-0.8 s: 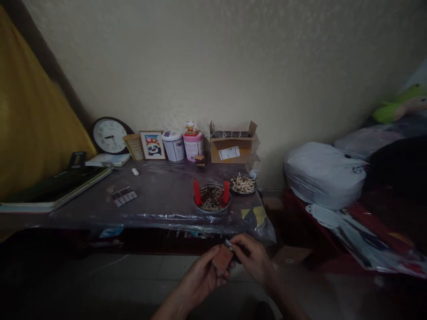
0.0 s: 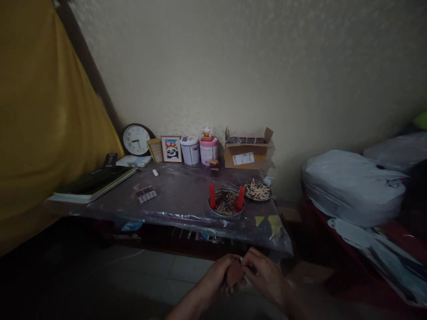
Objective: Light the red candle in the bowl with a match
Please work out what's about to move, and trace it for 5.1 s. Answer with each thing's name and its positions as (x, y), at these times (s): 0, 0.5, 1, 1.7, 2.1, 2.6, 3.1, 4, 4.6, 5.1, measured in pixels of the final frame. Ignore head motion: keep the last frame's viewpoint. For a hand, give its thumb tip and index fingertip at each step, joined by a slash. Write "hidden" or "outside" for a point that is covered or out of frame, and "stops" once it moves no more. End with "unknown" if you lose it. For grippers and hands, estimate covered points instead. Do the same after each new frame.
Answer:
small brown matchbox: (234, 273) (235, 270) (236, 269) (231, 252) (230, 249) (231, 248) (233, 246) (233, 246) (230, 243) (228, 241)
wooden match: hidden hidden hidden (246, 246) (245, 244) hidden hidden hidden (240, 240) (240, 237)
left hand: (234, 258)/(243, 259) (236, 255)/(240, 251) (236, 259)/(242, 248) (228, 269)/(234, 237) (232, 263)/(232, 234) (234, 258)/(231, 238) (231, 251)/(229, 235) (231, 248)/(231, 240) (227, 244)/(227, 236) (226, 242)/(227, 236)
right hand: (246, 266)/(244, 272) (246, 260)/(244, 265) (245, 254)/(240, 257) (254, 242)/(252, 242) (253, 242)/(250, 242) (241, 260)/(240, 241) (242, 254)/(241, 238) (246, 242)/(244, 237) stops

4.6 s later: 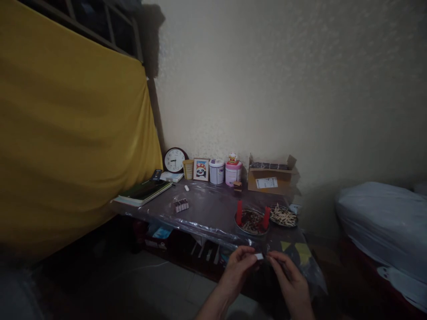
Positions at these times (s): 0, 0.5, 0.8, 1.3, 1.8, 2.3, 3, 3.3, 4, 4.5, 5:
small brown matchbox: (256, 258) (254, 255) (254, 254) (253, 253) (247, 249) (243, 246) (243, 245) (242, 243) (238, 240) stops
wooden match: (266, 258) (265, 255) (266, 253) (264, 253) (277, 248) (282, 249) (288, 249) (285, 246) (281, 223) (279, 213) (275, 211)
left hand: (254, 257)/(253, 252) (252, 254)/(253, 251) (252, 253)/(252, 249) (251, 252)/(251, 249) (247, 248)/(248, 247) (243, 244)/(243, 246) (241, 244)/(242, 247) (240, 242)/(241, 245) (237, 239)/(237, 241) stops
right hand: (270, 260)/(269, 256) (271, 259)/(268, 256) (273, 260)/(269, 256) (273, 260)/(267, 256) (286, 254)/(281, 254) unknown

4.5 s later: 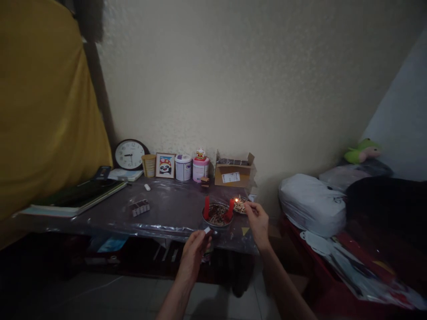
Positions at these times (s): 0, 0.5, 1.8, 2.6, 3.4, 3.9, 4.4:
small brown matchbox: (206, 233) (206, 232) (206, 232) (206, 233) (214, 238) (217, 244) (222, 253)
wooden match: (241, 203) (238, 201) (237, 200) (242, 199) (252, 210) (249, 204) hidden
left hand: (204, 232)/(204, 234) (203, 232)/(204, 234) (203, 231)/(204, 233) (204, 231)/(205, 234) (211, 237)/(212, 241) (215, 241)/(215, 244) (223, 254)/(221, 250)
right hand: (247, 205)/(245, 205) (243, 202)/(242, 203) (242, 202)/(240, 202) (248, 200)/(245, 202) (255, 210)/(255, 210) (251, 206)/(253, 204) (232, 248)/(228, 247)

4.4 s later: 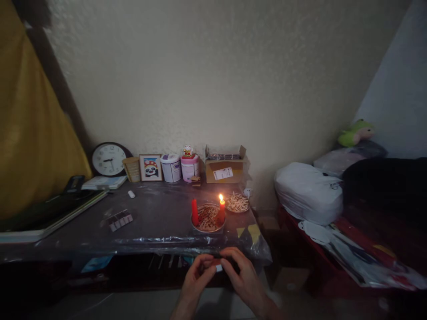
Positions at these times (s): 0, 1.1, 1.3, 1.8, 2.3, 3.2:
right hand: (224, 258)/(220, 257) (220, 263)/(217, 264) (220, 263)/(217, 263) (220, 263)/(217, 264) (217, 268)/(214, 264) (221, 270)/(217, 259)

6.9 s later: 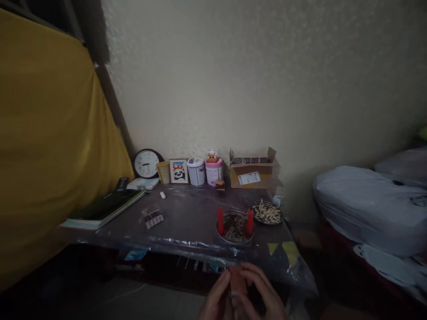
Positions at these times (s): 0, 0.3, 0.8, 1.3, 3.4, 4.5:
small brown matchbox: (238, 281) (241, 281) (242, 281) (246, 302) outside (238, 293)
left hand: (231, 277)/(236, 273) (233, 276)/(238, 272) (235, 277)/(242, 271) (242, 282)/(253, 285) (252, 299)/(256, 317) (235, 276)/(241, 270)
right hand: (241, 294)/(238, 275) (246, 294)/(241, 275) (245, 291)/(243, 267) (252, 281)/(253, 288) (257, 311)/(255, 316) (255, 281)/(259, 284)

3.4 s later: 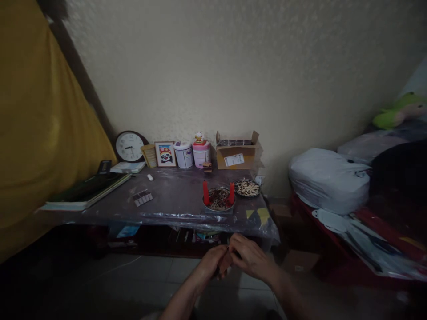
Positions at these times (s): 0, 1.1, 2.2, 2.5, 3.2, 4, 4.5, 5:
small brown matchbox: (226, 260) (219, 243) (211, 243) (213, 241) (222, 233) (221, 233) stops
wooden match: hidden (233, 233) hidden hidden hidden (234, 229) (234, 223) (228, 227)
left hand: (230, 246)/(233, 257) (217, 232)/(223, 228) (208, 231)/(212, 234) (211, 232)/(215, 232) (223, 235)/(220, 227) (221, 234)/(221, 226) (218, 233)/(220, 226) (217, 232)/(218, 227)
right hand: (234, 254)/(232, 257) (233, 233)/(237, 235) (214, 256)/(214, 260) (216, 251)/(215, 256) (230, 234)/(232, 238) (236, 228)/(238, 229) (238, 227)/(237, 225) (235, 230)/(231, 228)

